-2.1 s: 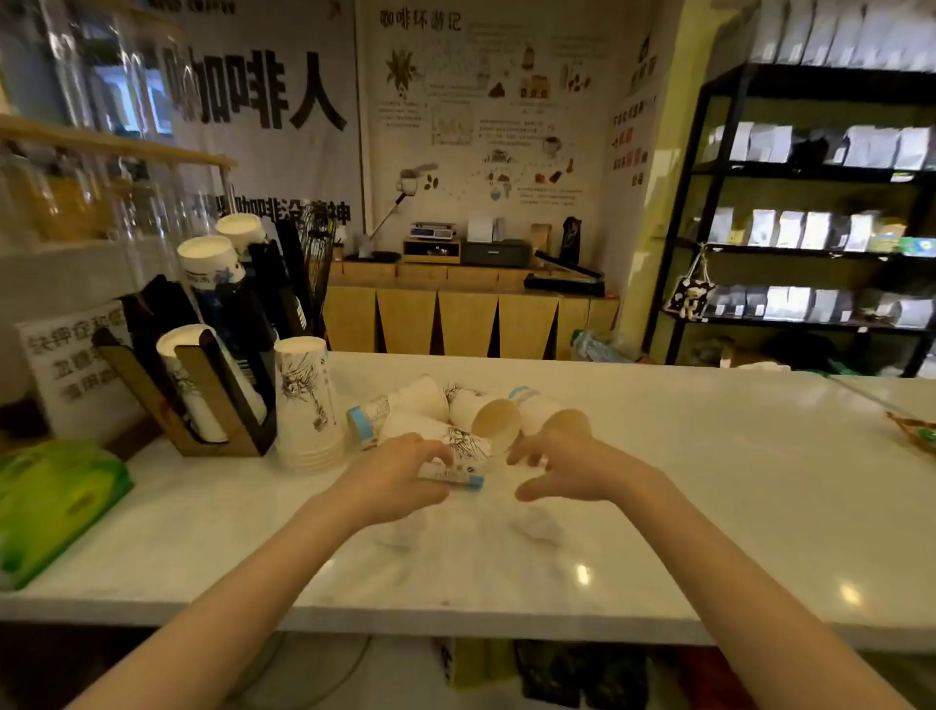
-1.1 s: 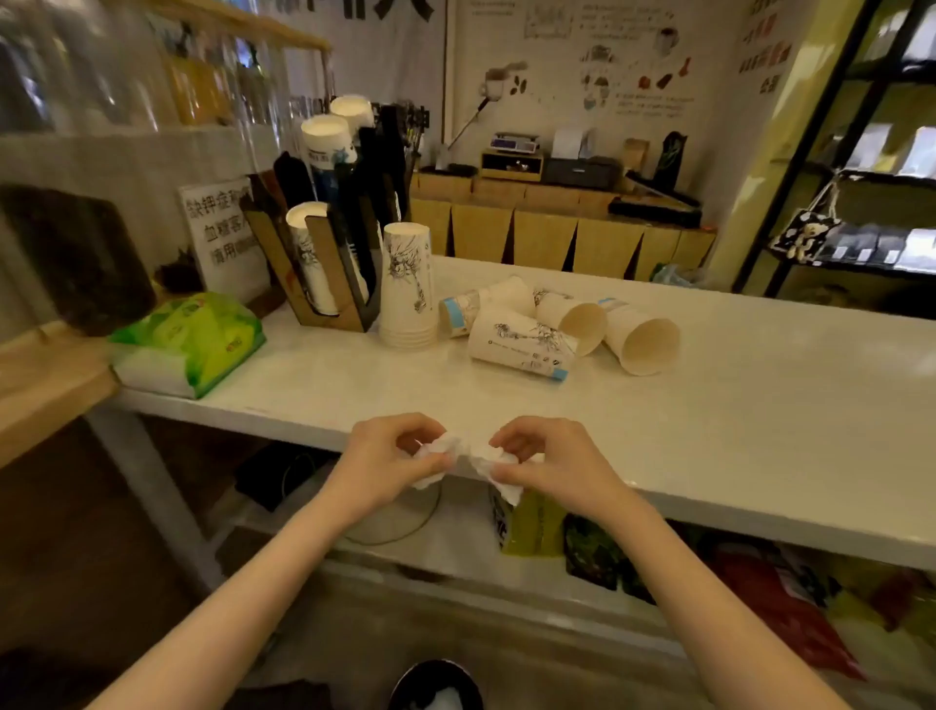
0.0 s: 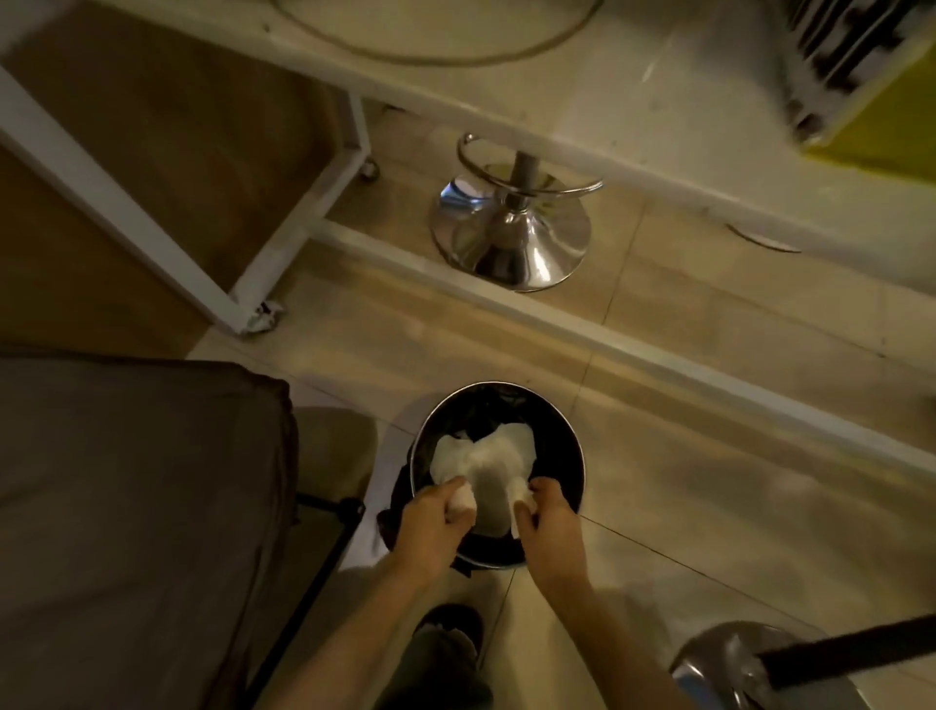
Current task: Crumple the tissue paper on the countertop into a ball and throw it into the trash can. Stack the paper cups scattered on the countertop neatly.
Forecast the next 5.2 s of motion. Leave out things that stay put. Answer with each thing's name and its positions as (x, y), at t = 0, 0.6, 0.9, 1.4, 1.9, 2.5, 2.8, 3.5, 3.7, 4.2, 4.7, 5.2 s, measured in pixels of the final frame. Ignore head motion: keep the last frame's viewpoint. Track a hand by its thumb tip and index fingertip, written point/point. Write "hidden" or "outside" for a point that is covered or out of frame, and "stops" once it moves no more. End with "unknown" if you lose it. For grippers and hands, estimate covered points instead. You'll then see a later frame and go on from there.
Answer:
left hand: (471, 512)/(463, 475) (487, 522)/(462, 420) unknown
right hand: (519, 503)/(529, 481) (543, 526)/(581, 428) unknown

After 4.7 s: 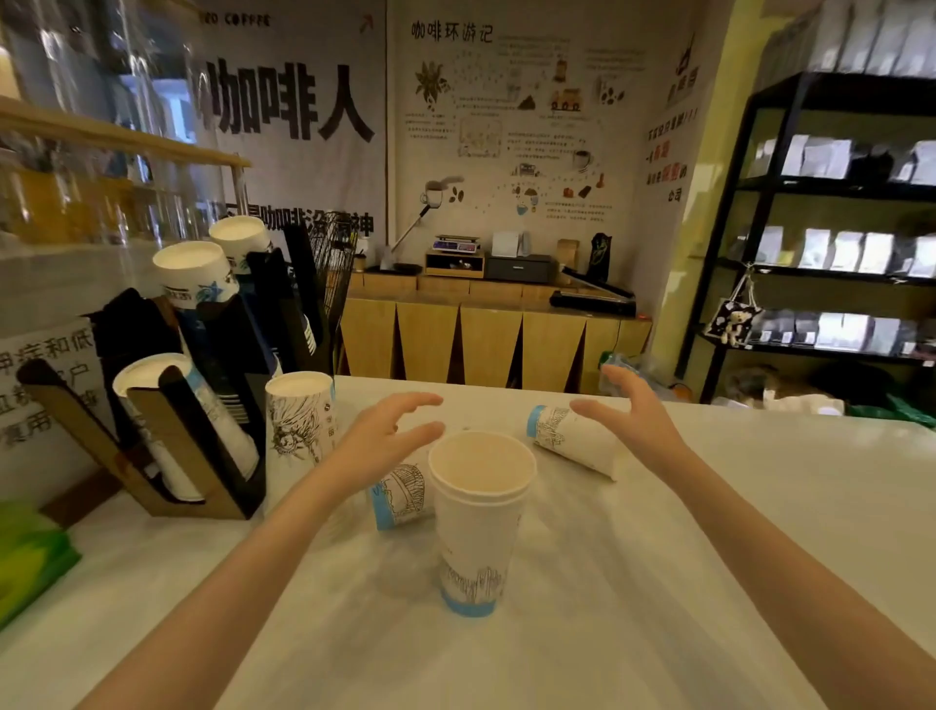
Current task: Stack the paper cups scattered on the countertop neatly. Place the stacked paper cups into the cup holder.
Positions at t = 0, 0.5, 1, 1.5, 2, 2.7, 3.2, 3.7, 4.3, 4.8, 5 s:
white paper cup with blue base: (477, 534) (477, 534) (477, 534) (477, 534) (477, 534) (475, 544) (458, 469) (392, 321) (303, 385) (302, 414) (304, 414)
white paper cup with blue base: (405, 493) (442, 440) (454, 323) (494, 401) (479, 501) hidden hidden hidden hidden hidden hidden
white paper cup with blue base: (576, 439) (585, 416) (586, 387) (595, 257) (505, 412) (473, 504) hidden hidden hidden hidden hidden
upside-down stack of paper cups: (300, 439) (300, 439) (300, 439) (300, 439) (300, 439) (300, 439) (300, 439) (300, 439) (300, 439) (300, 439) (314, 527)
left hand: (447, 421)/(449, 392) (443, 475)/(430, 418) (451, 359)/(408, 312) (499, 452)/(463, 363) (505, 496)/(466, 403) (498, 514)/(472, 403) (440, 426)/(447, 372) (331, 366)/(303, 300) (308, 468)/(261, 429) (307, 493)/(259, 456) (309, 500)/(259, 457)
right hand: (569, 400)/(600, 362) (588, 449)/(617, 393) (593, 405)/(624, 387) (627, 261)/(623, 255) (464, 374)/(463, 310) (485, 521)/(489, 395) (449, 536)/(457, 465) (412, 309)/(452, 255) (275, 367)/(314, 294) (277, 415)/(308, 349) (296, 444)/(313, 428)

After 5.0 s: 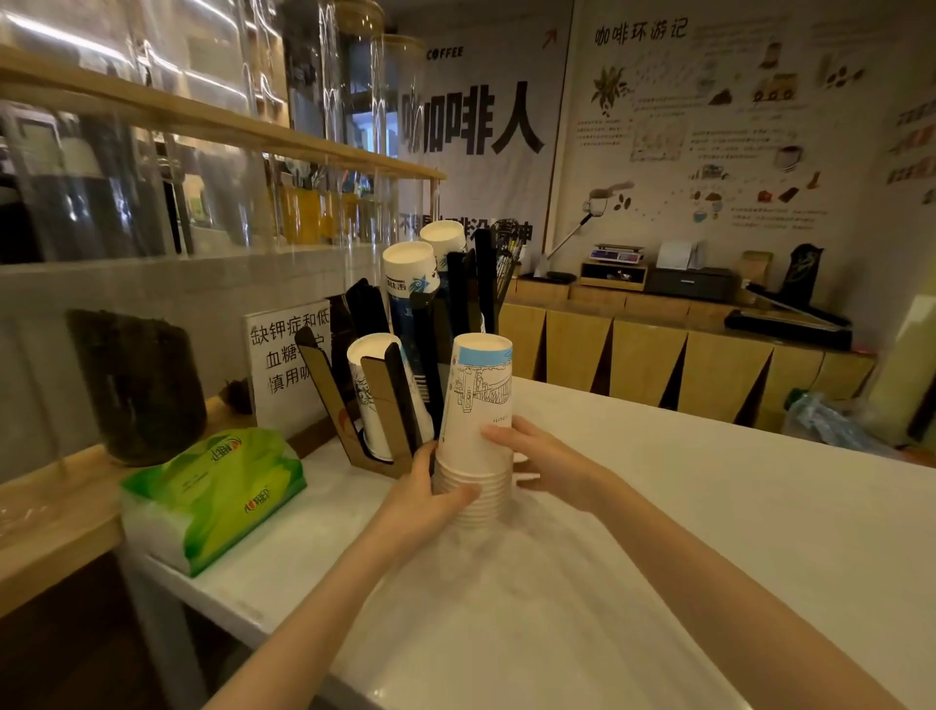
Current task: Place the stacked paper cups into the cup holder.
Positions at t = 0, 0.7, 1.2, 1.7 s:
white paper cup with blue base: (478, 403) (490, 258) (378, 154) (343, 232)
upside-down stack of paper cups: (474, 509) (469, 376) (343, 245) (343, 308)
left hand: (481, 482)/(439, 434) (501, 344)/(448, 282) (389, 231)/(355, 189) (370, 310)/(336, 258)
right hand: (476, 428)/(486, 417) (508, 297)/(504, 297) (380, 187)/(387, 212) (381, 251)/(382, 259)

